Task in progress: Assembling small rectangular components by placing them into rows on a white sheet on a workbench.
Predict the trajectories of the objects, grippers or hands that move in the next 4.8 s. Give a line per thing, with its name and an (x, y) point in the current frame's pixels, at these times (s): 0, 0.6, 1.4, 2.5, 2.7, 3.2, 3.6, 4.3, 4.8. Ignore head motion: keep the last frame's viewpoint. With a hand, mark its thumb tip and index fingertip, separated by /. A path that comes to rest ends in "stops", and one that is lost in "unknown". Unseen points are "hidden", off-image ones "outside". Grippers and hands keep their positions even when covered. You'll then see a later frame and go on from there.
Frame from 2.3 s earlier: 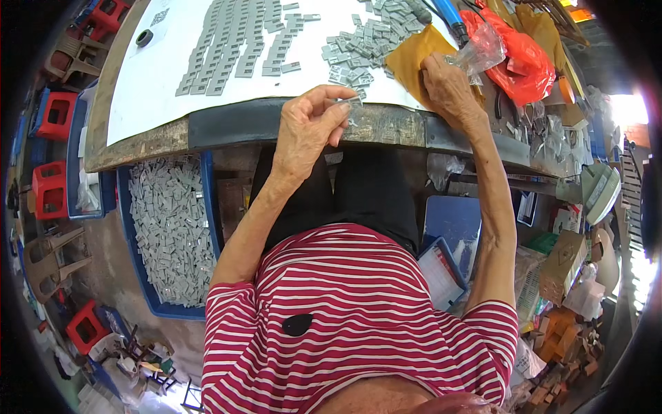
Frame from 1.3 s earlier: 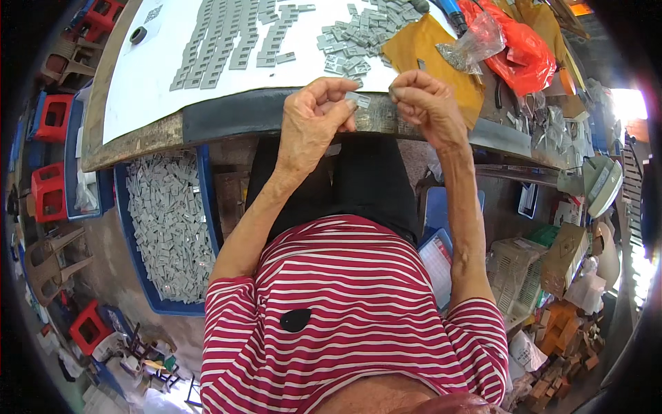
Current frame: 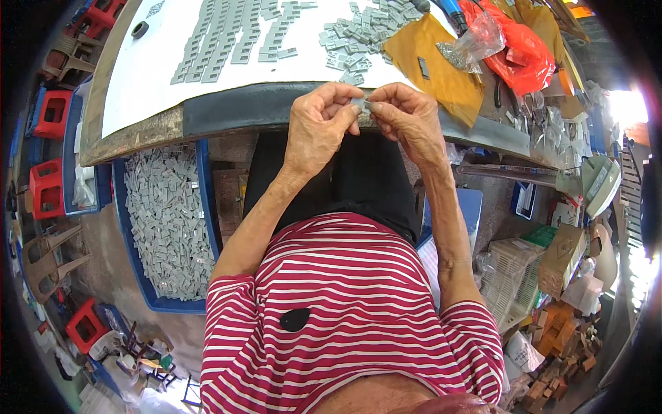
small grey rectangular plastic piece: (361, 106) (359, 107) (344, 54) hidden hidden hidden (312, 10) stops
small grey rectangular plastic piece: hidden hidden hidden hidden hidden (348, 31) (349, 58) (358, 86) (360, 90)
left hand: (358, 107)/(360, 96) (355, 110)/(359, 100) (340, 60)/(337, 49) (337, 34)/(331, 25) (335, 34)/(329, 25) (348, 34)/(343, 26) (345, 59)/(344, 48) (353, 88)/(350, 80) (357, 92)/(359, 82)
right hand: (375, 105)/(372, 101) (370, 107)/(368, 104) (373, 52)/(364, 54) (436, 79)/(427, 76) (441, 67)/(434, 65) (425, 60)/(426, 59) (426, 63)/(428, 59) (430, 61)/(430, 58) (436, 70)/(432, 63)

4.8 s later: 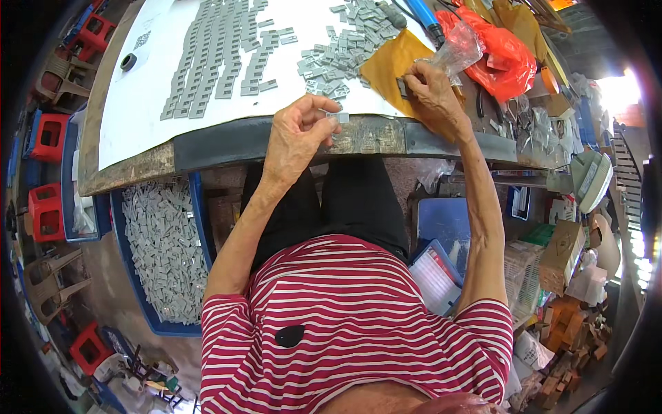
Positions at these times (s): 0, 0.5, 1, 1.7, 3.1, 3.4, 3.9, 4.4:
tiny metal insert: hidden hidden (387, 99) (358, 119) hidden hidden hidden hidden
left hand: (336, 121)/(337, 110) (336, 122)/(340, 112) (341, 129)/(343, 115) (339, 134)/(342, 119) (302, 183)/(307, 178) (317, 181)/(316, 168) (315, 183)/(313, 178) (319, 173)/(315, 173)
right hand: (415, 87)/(411, 81) (414, 79)/(416, 83) (394, 93)/(392, 100) (365, 114)/(362, 117) (383, 137)/(378, 139) (373, 152)/(369, 154) (361, 164)/(358, 168) (352, 169)/(350, 172)

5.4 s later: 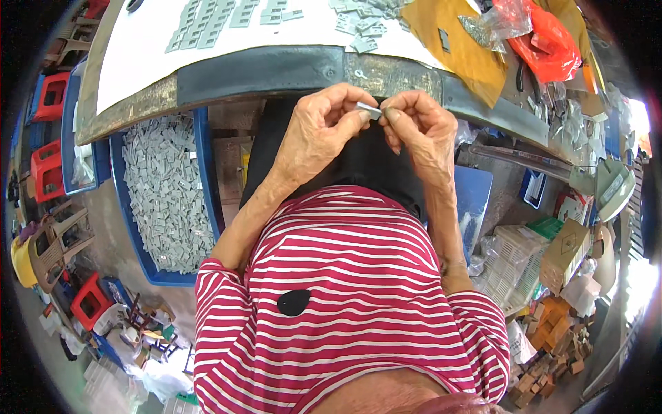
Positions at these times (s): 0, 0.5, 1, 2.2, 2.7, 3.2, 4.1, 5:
small grey rectangular plastic piece: (368, 110) (363, 54) (372, 56) (379, 72) (378, 56) hidden hidden hidden
left hand: (363, 113)/(371, 106) (369, 60)/(377, 53) (367, 61)/(370, 48) (367, 66)/(380, 64) (371, 62)/(373, 47) outside outside outside
right hand: (389, 110)/(386, 110) (396, 69)/(394, 72) (395, 59)/(394, 59) (389, 67)/(389, 66) (390, 53)/(390, 53) (409, 38)/(404, 43) (428, 96)/(424, 100) (431, 100)/(427, 102)

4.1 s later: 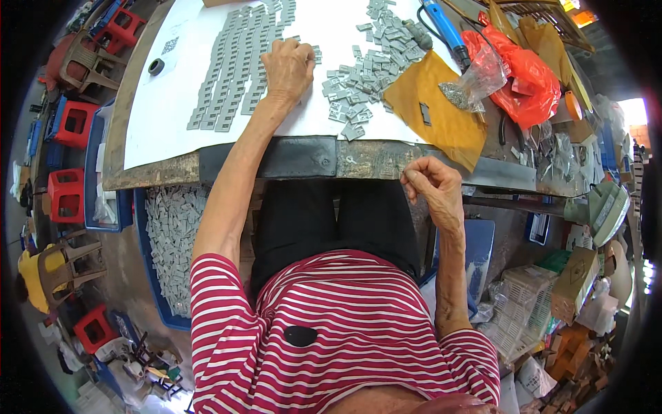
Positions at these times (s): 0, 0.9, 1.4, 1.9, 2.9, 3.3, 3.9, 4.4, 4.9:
small grey rectangular plastic piece: hidden hidden hidden (336, 82) (355, 147) (373, 153) (370, 156) (365, 156) (373, 165)
tiny metal insert: hidden hidden hidden hidden (435, 101) (436, 110) (398, 141) (377, 155) (380, 163)
left hand: (310, 63)/(312, 61) (324, 71)/(322, 70) (323, 72)/(324, 70) (326, 86)/(324, 82) (345, 147)/(347, 140) (361, 152)/(366, 145) (362, 163)/(365, 151) (357, 162)/(361, 149) (365, 171)/(369, 160)
right hand: (411, 172)/(408, 175) (414, 175)/(411, 176) (419, 167)/(415, 170) (444, 110)/(440, 115) (438, 105)/(439, 113) (440, 112)/(439, 117) (405, 138)/(401, 139) (383, 153)/(382, 156) (384, 163)/(387, 161)

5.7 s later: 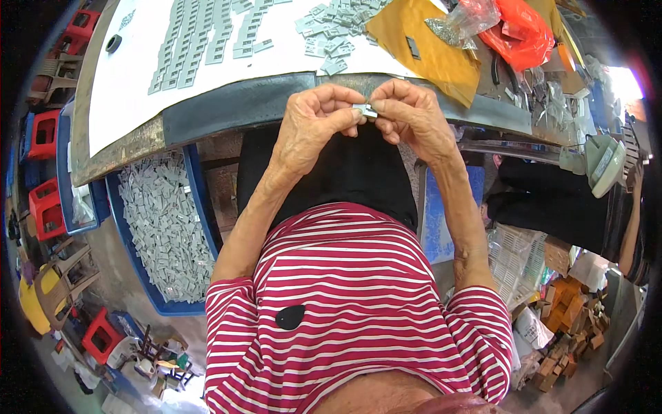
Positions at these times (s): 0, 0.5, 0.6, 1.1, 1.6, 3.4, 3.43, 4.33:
left hand: (357, 113)/(362, 101) (355, 113)/(360, 102) (356, 113)/(359, 102) (358, 116)/(362, 103) (354, 114)/(356, 102) (296, 18)/(295, 11) stops
right hand: (378, 103)/(373, 104) (379, 110)/(370, 108) (379, 111)/(370, 109) (380, 110)/(370, 108) (371, 105)/(367, 104) (402, 106)/(393, 100) (402, 106)/(393, 100) (420, 37)/(419, 38)

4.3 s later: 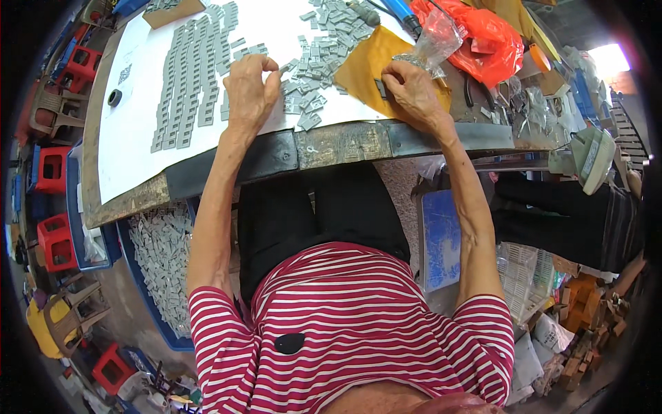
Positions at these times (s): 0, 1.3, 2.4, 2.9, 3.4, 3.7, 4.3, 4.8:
small grey rectangular plastic piece: (283, 70) (300, 125) (323, 140) (318, 140) (322, 146) (328, 144) (328, 149) (331, 143)
left hand: (273, 76)/(273, 73) (290, 131)/(289, 123) (317, 147)/(319, 134) (314, 149)/(314, 134) (315, 149)/(318, 140) (319, 148)/(320, 135) (318, 145)/(321, 138) (321, 146)/(325, 138)
right hand: (388, 76)/(388, 76) (386, 79)/(388, 76) (393, 82)/(391, 83) (338, 131)/(337, 124) (338, 137)/(334, 134) (340, 140)/(338, 136) (336, 147)/(336, 143) (339, 137)/(339, 137)

